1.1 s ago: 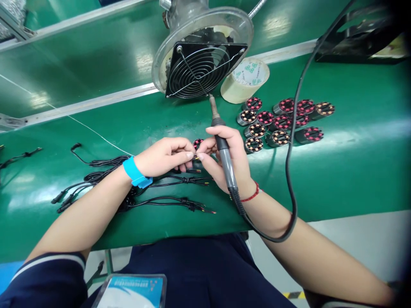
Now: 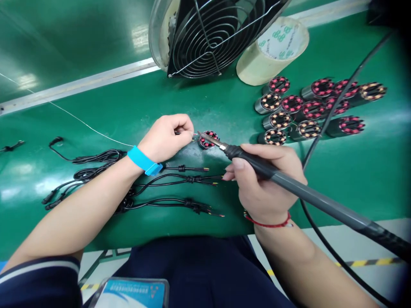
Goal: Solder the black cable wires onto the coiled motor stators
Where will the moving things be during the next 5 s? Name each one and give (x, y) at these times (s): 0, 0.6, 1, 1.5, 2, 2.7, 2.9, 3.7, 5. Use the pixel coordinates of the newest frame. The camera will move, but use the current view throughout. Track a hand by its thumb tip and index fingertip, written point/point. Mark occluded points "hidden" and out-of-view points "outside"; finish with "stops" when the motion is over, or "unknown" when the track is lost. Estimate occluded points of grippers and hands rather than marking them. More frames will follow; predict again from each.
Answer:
grey and black soldering iron: (292, 185) (288, 184) (285, 183) (289, 185) (283, 183) (224, 147) (224, 147) (228, 147) (275, 195)
thin silver solder wire: (74, 117) (79, 119) (78, 117) (78, 118) (79, 117) (72, 114) (71, 114) (66, 81) (71, 112)
right hand: (229, 160)/(241, 147) (230, 161)/(240, 147) (230, 155)/(239, 136) (228, 160)/(236, 145) (230, 156)/(240, 136) (201, 137)/(199, 112) (204, 136)/(203, 110) (198, 141)/(206, 111) (228, 162)/(229, 147)

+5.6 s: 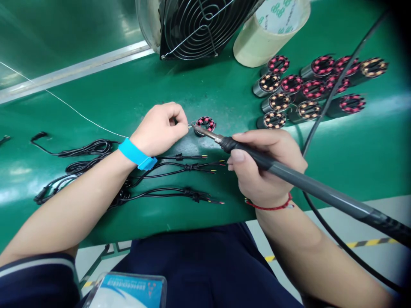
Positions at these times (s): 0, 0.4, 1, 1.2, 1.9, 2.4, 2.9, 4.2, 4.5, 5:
grey and black soldering iron: (289, 175) (288, 176) (269, 152) (235, 132) (215, 136) (223, 133) (230, 130) (218, 136) (266, 151) (294, 176)
thin silver solder wire: (67, 104) (68, 105) (62, 103) (56, 98) (43, 98) (41, 82) (42, 67) (51, 98) (52, 97) (65, 104)
left hand: (181, 128)/(182, 132) (182, 127)/(183, 132) (182, 127)/(184, 130) (182, 126)/(184, 130) (186, 124)/(186, 128) (186, 123)/(184, 124) (189, 128)/(190, 132) (183, 130)/(185, 133) stops
right hand: (229, 151)/(231, 139) (228, 152)/(230, 139) (217, 129)/(211, 101) (203, 127)/(196, 98) (198, 128)/(192, 103) (196, 130)/(195, 98) (196, 130)/(200, 95) (199, 125)/(190, 101) (220, 131)/(212, 104) (231, 151)/(232, 143)

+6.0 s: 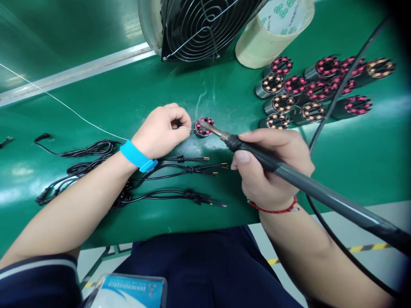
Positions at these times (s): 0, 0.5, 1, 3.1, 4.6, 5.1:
grey and black soldering iron: (295, 178) (240, 137) (220, 135) hidden (236, 135) (224, 140)
pink-coiled motor stator: (205, 127) (203, 127) (203, 124) (159, 94) stops
copper-coiled motor stator: (276, 122) (276, 122) (276, 122) (276, 122) (276, 122) (203, 133)
thin silver solder wire: (69, 108) (53, 100) (48, 101) (17, 46) (15, 70) (31, 53)
left hand: (183, 131)/(185, 135) (183, 130)/(186, 133) (182, 132)/(182, 129) (186, 115)/(189, 115) (183, 133)/(189, 127) (189, 134)/(187, 139)
right hand: (232, 152)/(237, 136) (207, 129)/(201, 99) (200, 130)/(196, 101) unknown

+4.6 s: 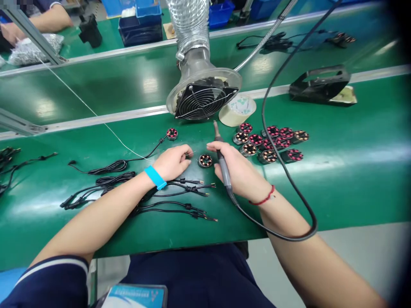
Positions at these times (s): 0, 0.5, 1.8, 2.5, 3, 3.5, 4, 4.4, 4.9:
grey and black soldering iron: (223, 167) (216, 170) (222, 169) (214, 176) (215, 176) (219, 174) (216, 177) (216, 178) (221, 174)
thin silver solder wire: (96, 115) (110, 110) (125, 112) (117, 118) (113, 125) (119, 119) (120, 118) (113, 125) (115, 126)
left hand: (187, 162)/(191, 158) (191, 163)/(190, 167) (197, 160)/(197, 162) (197, 162)/(190, 163) (193, 160)/(190, 164) (196, 164)/(191, 167) (193, 154)/(192, 159) (195, 158)/(192, 165) (200, 166)/(195, 170)
right hand: (216, 166)/(205, 148) (199, 171)/(198, 152) (198, 168)/(208, 147) (196, 170)/(196, 154) (200, 171)/(196, 156) (204, 169)/(200, 153) (202, 172)/(198, 157) (201, 173)/(197, 159) (203, 169)/(202, 153)

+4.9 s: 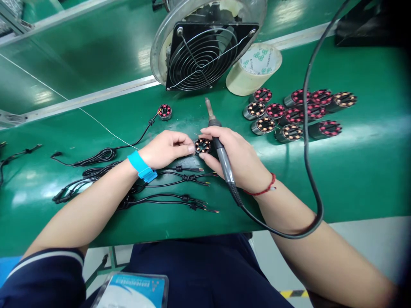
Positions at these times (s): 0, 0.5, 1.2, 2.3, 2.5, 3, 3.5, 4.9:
grey and black soldering iron: (223, 159) (229, 156) (239, 153) (231, 161) (230, 155) (232, 156) (277, 161) (221, 158)
thin silver solder wire: (80, 109) (89, 91) (71, 109) (64, 114) (64, 110) (70, 109) (88, 115) (88, 118)
left hand: (197, 150)/(192, 155) (189, 171)/(186, 170) (197, 150)/(188, 152) (202, 156)/(194, 158) (190, 150)/(188, 153) (182, 148)/(183, 152) stops
right hand: (202, 154)/(199, 134) (210, 152)/(203, 130) (206, 147)/(213, 121) (201, 154)/(203, 132) (205, 150)/(207, 125) (211, 145)/(205, 124) (224, 151)/(220, 145) (197, 148)/(190, 130)

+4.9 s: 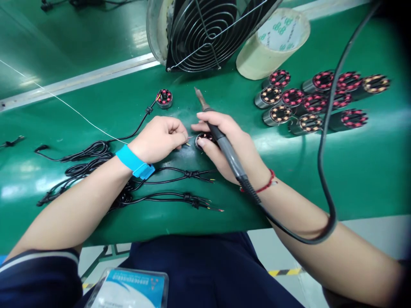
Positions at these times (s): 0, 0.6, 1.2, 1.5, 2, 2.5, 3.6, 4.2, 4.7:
grey and black soldering iron: (229, 152) (229, 147) (233, 147) (237, 145) (238, 144) (242, 142) (245, 147) (242, 147) (232, 150)
thin silver solder wire: (67, 104) (57, 101) (59, 85) (58, 92) (54, 96) (55, 99) (69, 67) (65, 77) (72, 82)
left hand: (183, 140)/(184, 145) (185, 135)/(186, 135) (194, 134)/(191, 138) (195, 134)/(191, 136) (181, 142)/(192, 135) (186, 137)/(187, 136) (191, 131)/(196, 138) (189, 139)/(189, 144) (186, 138)/(187, 143)
right hand: (200, 140)/(193, 119) (206, 138)/(199, 112) (201, 141)/(202, 112) (200, 140)/(203, 110) (202, 138)/(206, 108) (204, 135)/(210, 106) (205, 138)/(212, 105) (206, 143)/(208, 110) (209, 141)/(201, 113)

